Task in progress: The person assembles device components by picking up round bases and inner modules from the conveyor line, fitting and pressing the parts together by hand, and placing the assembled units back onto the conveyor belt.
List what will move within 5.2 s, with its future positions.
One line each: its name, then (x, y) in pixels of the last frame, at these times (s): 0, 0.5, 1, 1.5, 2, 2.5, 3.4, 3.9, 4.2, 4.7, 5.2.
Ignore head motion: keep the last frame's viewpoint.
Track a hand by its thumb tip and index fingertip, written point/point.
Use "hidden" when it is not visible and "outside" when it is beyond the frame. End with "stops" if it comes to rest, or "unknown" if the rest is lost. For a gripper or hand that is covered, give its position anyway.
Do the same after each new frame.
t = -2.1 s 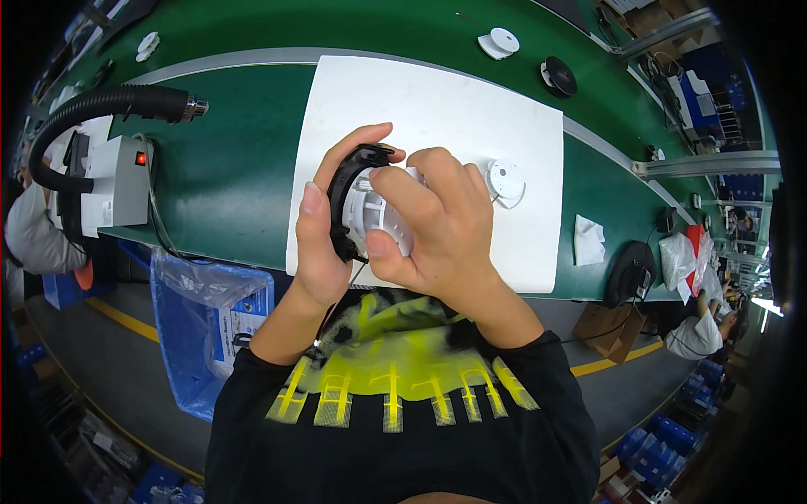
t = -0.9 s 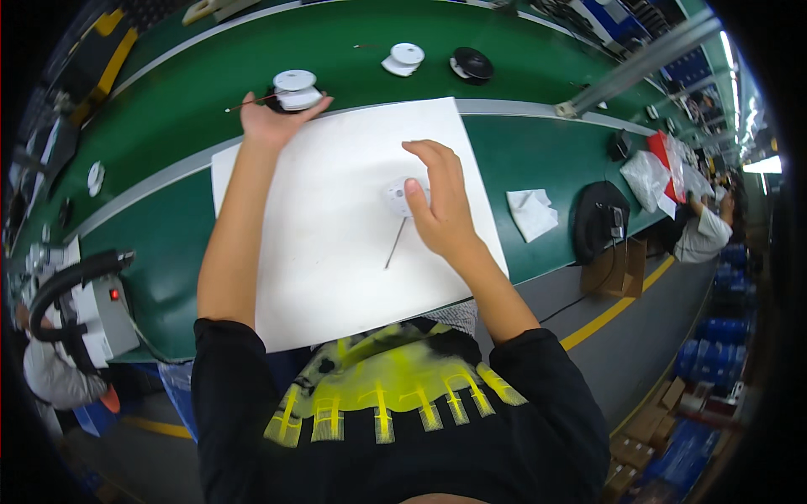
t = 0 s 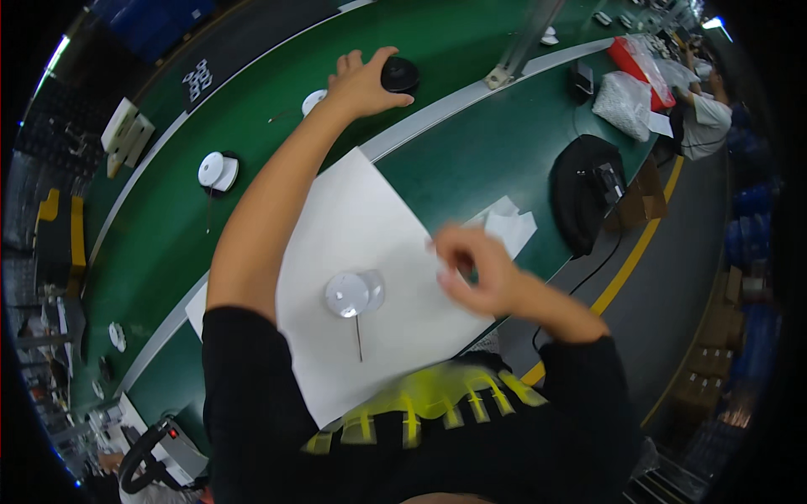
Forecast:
black round base: (398, 76) (373, 139) (275, 339) (187, 381) (265, 449) (198, 387) (250, 407) (272, 423) (242, 350) (281, 364) (283, 415)
white wired inner module: (314, 102) (314, 102) (352, 88) (268, 205) (214, 325) (238, 323) (292, 340) (314, 355) (280, 293) (324, 293) (337, 334)
left hand: (401, 99)/(388, 52) (383, 169)/(386, 124) (288, 356)/(255, 329) (170, 410)/(154, 391) (241, 475)/(232, 447) (179, 414)/(171, 392) (229, 457)/(212, 402) (256, 483)/(233, 399) (222, 427)/(213, 323) (296, 439)/(242, 345) (260, 494)/(231, 400)
right hand: (439, 276)/(428, 242) (456, 149)/(449, 125) (326, 90)/(336, 67) (193, 249)/(186, 276) (175, 362)/(171, 378) (188, 369)/(183, 390) (258, 435)/(231, 416) (273, 466)/(226, 436) (251, 415)/(194, 393) (304, 401)/(284, 374) (313, 458)/(284, 428)

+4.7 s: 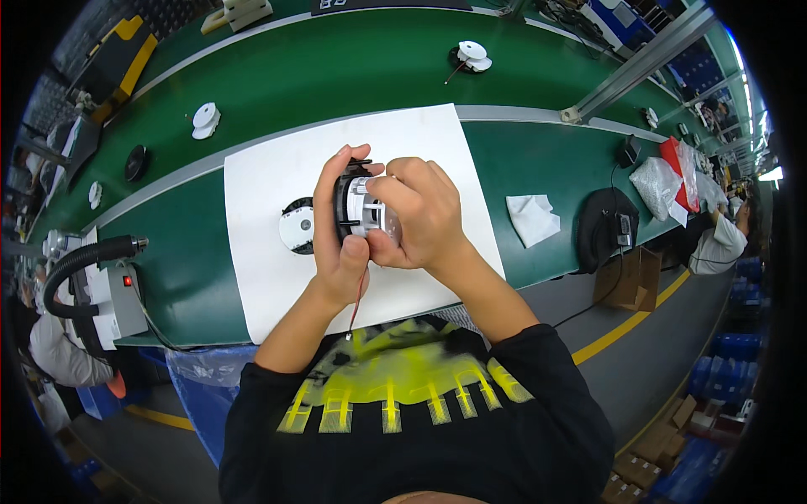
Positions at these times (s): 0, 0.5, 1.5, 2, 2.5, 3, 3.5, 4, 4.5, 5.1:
black round base: (345, 204) (309, 264) (322, 272) (320, 259) (332, 246) (293, 240) (317, 265) (319, 275) (328, 273) (333, 270)
white wired inner module: (368, 208) (356, 263) (348, 267) (343, 258) (349, 250) (427, 225) (355, 278) (344, 280) (351, 276) (352, 276)
left hand: (358, 241)/(348, 148) (258, 303)/(295, 191) (304, 319)/(326, 215) (306, 299)/(323, 203) (322, 271)/(338, 193) (252, 256)/(270, 191) (267, 256)/(311, 209) (299, 290)/(329, 214) (312, 287)/(345, 212) (314, 286)/(347, 212)
right hand: (358, 237)/(370, 190) (352, 282)/(349, 228) (349, 295)/(343, 248) (343, 281)/(336, 229) (358, 266)/(314, 209) (414, 248)/(419, 191) (349, 297)/(345, 245) (338, 307)/(343, 251) (348, 300)/(345, 258) (354, 294)/(345, 255)

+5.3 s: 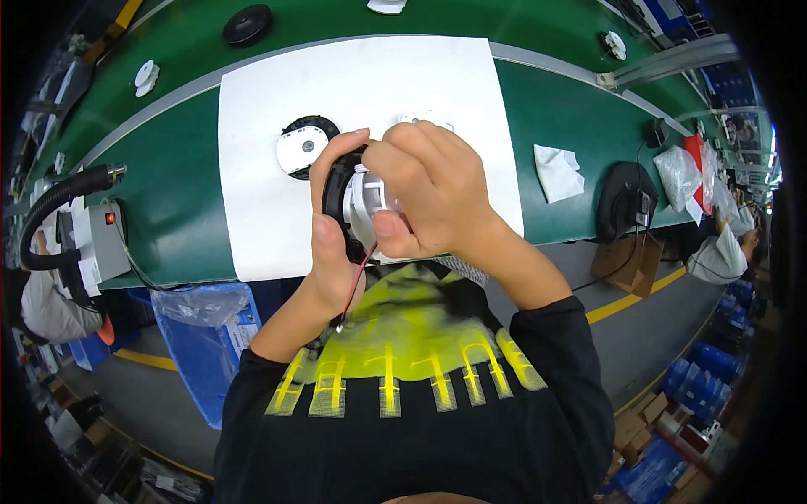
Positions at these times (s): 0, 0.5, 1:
white wired inner module: (369, 204) (427, 228) (359, 223)
left hand: (314, 221)/(368, 138) (242, 181)/(340, 119) (258, 225)/(342, 133)
right hand: (368, 216)/(364, 159) (466, 247)/(425, 159) (346, 250)/(357, 186)

